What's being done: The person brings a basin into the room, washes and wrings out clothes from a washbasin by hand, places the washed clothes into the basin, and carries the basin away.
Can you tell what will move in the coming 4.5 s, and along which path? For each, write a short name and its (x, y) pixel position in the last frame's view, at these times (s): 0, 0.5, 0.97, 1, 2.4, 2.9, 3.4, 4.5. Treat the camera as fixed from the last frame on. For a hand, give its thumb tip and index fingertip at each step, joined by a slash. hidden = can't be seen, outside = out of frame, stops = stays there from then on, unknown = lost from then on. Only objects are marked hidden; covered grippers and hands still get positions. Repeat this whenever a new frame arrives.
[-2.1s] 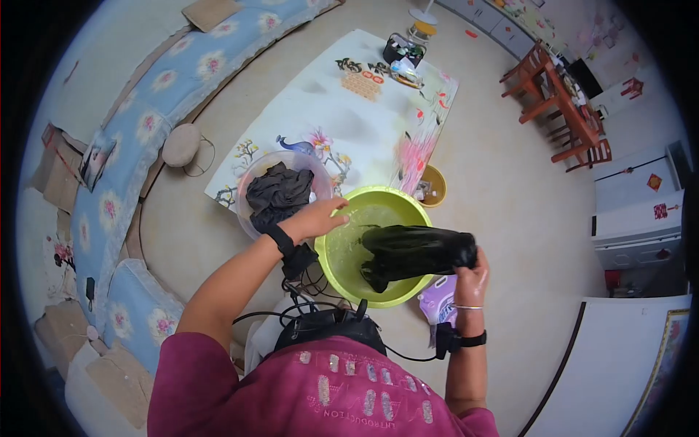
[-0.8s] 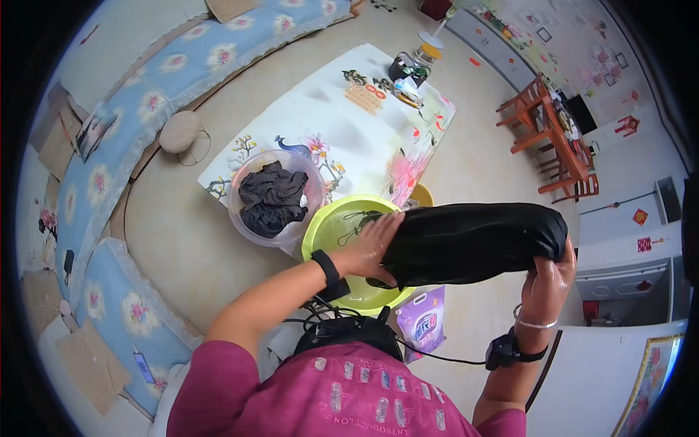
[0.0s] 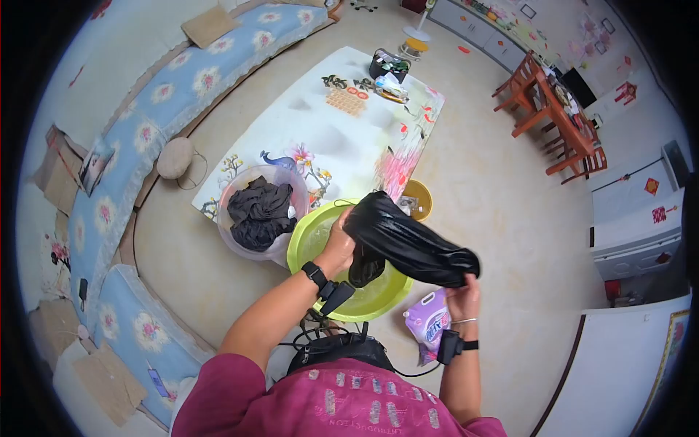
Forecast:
black garment: (404, 243) (359, 265) (349, 265) (350, 264) (357, 278) (348, 277) (338, 269) (366, 296)
left hand: (367, 218)/(367, 206) (360, 243)/(373, 242) (338, 267)/(343, 265) (336, 270)/(342, 268) (362, 292)/(375, 276) (356, 299)/(375, 293) (336, 237)/(342, 235) (359, 265)/(364, 252)
right hand: (466, 270)/(460, 261) (397, 271)/(379, 259) (400, 271)/(389, 260) (402, 269)/(393, 258) (369, 255)/(360, 255) (351, 265)/(349, 263) (374, 256)/(361, 255) (373, 261)/(366, 258)

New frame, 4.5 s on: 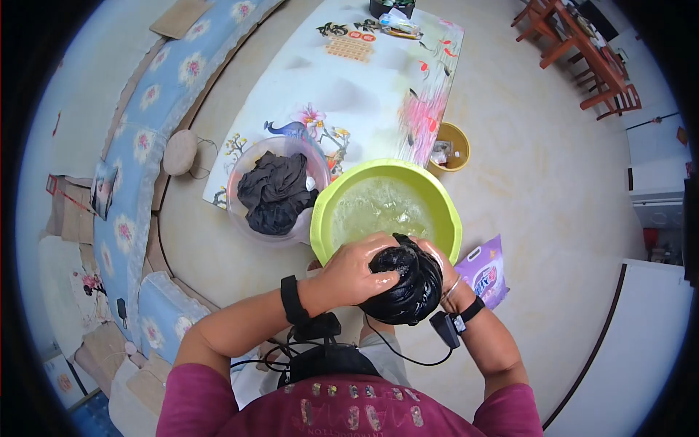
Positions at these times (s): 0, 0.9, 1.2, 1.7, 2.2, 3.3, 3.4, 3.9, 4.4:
black garment: (406, 284) (386, 239) (393, 227) (421, 243) (410, 230) (292, 197) stops
left hand: (391, 268)/(396, 249) (349, 220)/(369, 219) (354, 219)/(371, 218) (385, 241)/(392, 237) (372, 241)/(379, 233) (177, 338)/(178, 335) (192, 346)/(193, 344) (225, 372)/(226, 370) (268, 400)/(271, 399)
right hand: (411, 246)/(401, 242) (447, 225)/(413, 223) (446, 246)/(410, 228) (422, 236)/(415, 220) (441, 236)/(408, 223) (235, 228)/(240, 225) (234, 230)/(239, 226) (203, 221)/(208, 219) (158, 252)/(162, 249)

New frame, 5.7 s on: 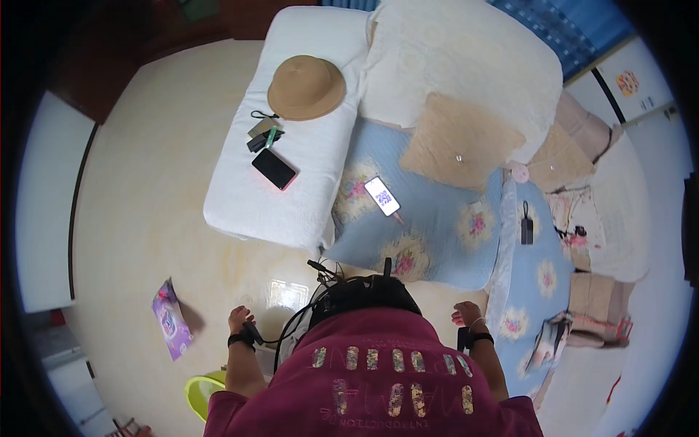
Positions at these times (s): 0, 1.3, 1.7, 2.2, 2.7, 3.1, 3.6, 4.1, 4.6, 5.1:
left hand: (244, 306)/(243, 303) (313, 426)/(310, 424) outside/(282, 436) outside/(266, 436) (271, 416)/(280, 416) (268, 410)/(277, 410) (270, 406)/(285, 411) (265, 419)/(274, 424) (332, 415)/(335, 416) (341, 436)/outside
right hand: (456, 303)/(455, 306) (397, 276)/(401, 275) (347, 303)/(352, 301) (265, 288)/(269, 285) (167, 313)/(169, 310) (167, 368)/(168, 364) (186, 383)/(185, 380) (179, 352)/(179, 350) (203, 321)/(203, 318) (271, 377)/(267, 374)

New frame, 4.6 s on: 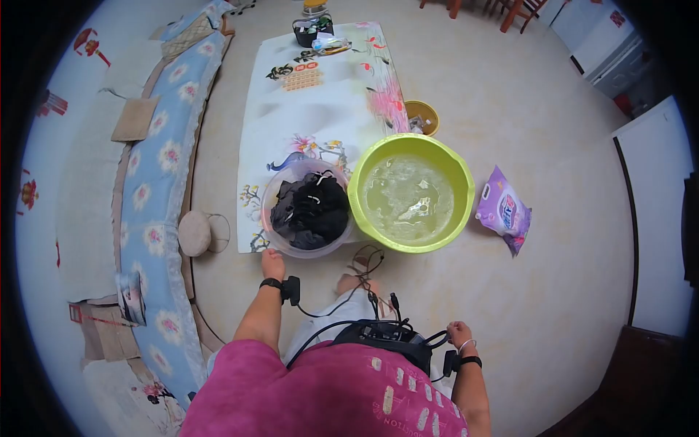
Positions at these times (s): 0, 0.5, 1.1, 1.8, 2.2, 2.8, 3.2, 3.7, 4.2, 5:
black garment: (318, 202) (318, 202) (320, 211) (354, 200) (567, 339) (581, 428) outside outside outside (615, 431)
translucent pink plastic basin: (309, 209) (309, 209) (304, 215) (332, 207) (551, 334) (578, 417) outside outside (597, 435) (615, 427)
left hand: (276, 251)/(273, 247) (261, 204)/(253, 190) (267, 192)/(265, 185) (232, 161)/(236, 161) (551, 241)/(550, 237) (612, 385)/(610, 377) (594, 427)/(590, 423) (609, 423)/(608, 420) (617, 420)/(615, 417) (628, 412)/(628, 410)
right hand: (446, 324)/(448, 322) (358, 276)/(366, 268) (338, 241)/(351, 237) (398, 243)/(406, 230) (559, 373)/(567, 362) outside outside outside outside outside

